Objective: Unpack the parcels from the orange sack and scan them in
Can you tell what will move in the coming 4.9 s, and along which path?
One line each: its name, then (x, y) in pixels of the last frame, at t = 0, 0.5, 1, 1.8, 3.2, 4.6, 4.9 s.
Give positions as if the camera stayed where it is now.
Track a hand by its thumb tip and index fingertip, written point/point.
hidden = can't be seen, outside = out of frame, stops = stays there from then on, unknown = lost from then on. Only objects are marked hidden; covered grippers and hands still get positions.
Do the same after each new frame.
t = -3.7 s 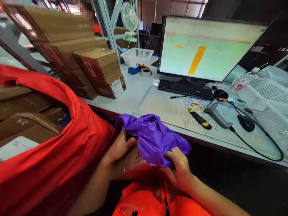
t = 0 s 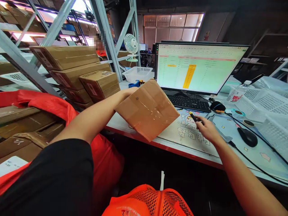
brown SF cardboard box: (153, 110) (155, 109) (139, 112) (140, 114) (155, 115) (151, 115) (155, 118)
yellow and black utility knife: (196, 119) (178, 107) (164, 111) (168, 120) (173, 136) (186, 120) (190, 124)
right hand: (195, 122)/(192, 117) (172, 108)/(171, 109) (156, 105)/(159, 107) (163, 113)/(159, 108) (171, 126)/(172, 118) (190, 117)/(188, 113) (190, 128)/(187, 121)

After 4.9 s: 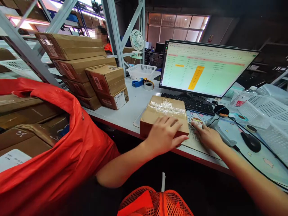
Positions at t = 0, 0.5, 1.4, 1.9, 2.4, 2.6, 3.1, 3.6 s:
brown SF cardboard box: (164, 117) (165, 120) (164, 118) (167, 116) (163, 123) (163, 123) (166, 122) (158, 123)
yellow and black utility knife: (198, 125) (205, 136) stops
left hand: (188, 138)/(183, 126) (173, 132)/(169, 120) (175, 113)/(164, 108) (173, 126)/(157, 127) (158, 102)/(154, 110) (165, 102)/(161, 108) (172, 117)/(168, 121) (105, 105)/(119, 110)
right hand: (195, 130)/(192, 122) (172, 110)/(172, 101) (175, 82)/(176, 85) (176, 82)/(176, 85) (159, 121)/(160, 124) (160, 122)/(159, 123) (217, 110)/(212, 119) (182, 116)/(181, 115)

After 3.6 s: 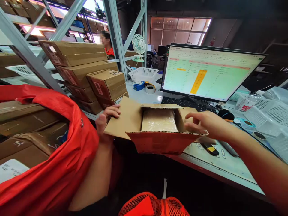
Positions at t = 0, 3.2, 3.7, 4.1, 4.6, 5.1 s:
yellow and black utility knife: (209, 148) (209, 148) (209, 148) (209, 148) (198, 136) (187, 120)
clear plastic wrapping bag: (159, 121) hidden hidden hidden (152, 119) (168, 131)
pair of cream beauty product boxes: (159, 121) hidden hidden hidden (152, 115) (168, 127)

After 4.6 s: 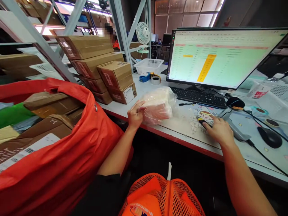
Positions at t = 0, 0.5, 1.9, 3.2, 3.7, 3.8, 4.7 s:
yellow and black utility knife: (203, 123) (191, 105) hidden (207, 125) (165, 106) (165, 107) (209, 127)
clear plastic wrapping bag: (158, 105) (173, 115) (169, 120) (168, 121) (171, 123) stops
pair of cream beauty product boxes: (158, 102) (173, 112) (170, 117) (170, 116) (171, 120) (170, 120) (173, 118)
left hand: (145, 107)/(146, 102) (163, 123)/(165, 117) (173, 113)/(170, 115) (169, 135)/(171, 125) (167, 131)/(174, 130) (167, 131)/(174, 130) (172, 117)/(172, 118)
right hand: (203, 122)/(208, 116) (198, 104)/(192, 100) (173, 104)/(170, 98) (206, 126)/(208, 120) (171, 106)/(164, 105) (169, 107)/(163, 107) (203, 117)/(201, 112)

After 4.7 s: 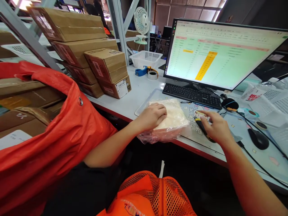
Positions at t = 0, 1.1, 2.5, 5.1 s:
yellow and black utility knife: (204, 128) hidden (210, 133) (210, 133)
clear plastic wrapping bag: (166, 123) (160, 127) (170, 168) hidden
pair of cream beauty product boxes: (169, 117) (168, 111) (155, 164) (159, 99)
single cream beauty product box: hidden (168, 125) (166, 178) (162, 110)
left hand: (167, 116)/(167, 117) (144, 162)/(138, 175) (142, 154)/(145, 155) (155, 124)/(140, 99)
right hand: (199, 118)/(197, 112) (167, 94)/(169, 96) (179, 160)/(178, 163) (176, 112)/(177, 95)

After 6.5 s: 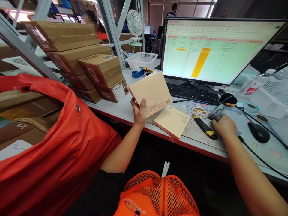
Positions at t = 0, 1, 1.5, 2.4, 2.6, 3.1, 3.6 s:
pair of cream beauty product boxes: (151, 94) (142, 95) (175, 114) (172, 106) (172, 110) (184, 118) (161, 105)
grey barcode scanner: (220, 117) (217, 118) (226, 123) stops
left hand: (144, 98)/(138, 95) (140, 99)/(127, 94) (158, 109)/(153, 105) (154, 103)/(155, 103) (156, 104)/(155, 102) (172, 134)/(155, 107) (155, 112)/(142, 99)
right hand: (214, 119)/(222, 116) (214, 120)/(218, 118) (189, 123)/(192, 111) (198, 115)/(187, 102) (194, 119)/(185, 102) (184, 129)/(181, 119) (196, 129)/(199, 111)

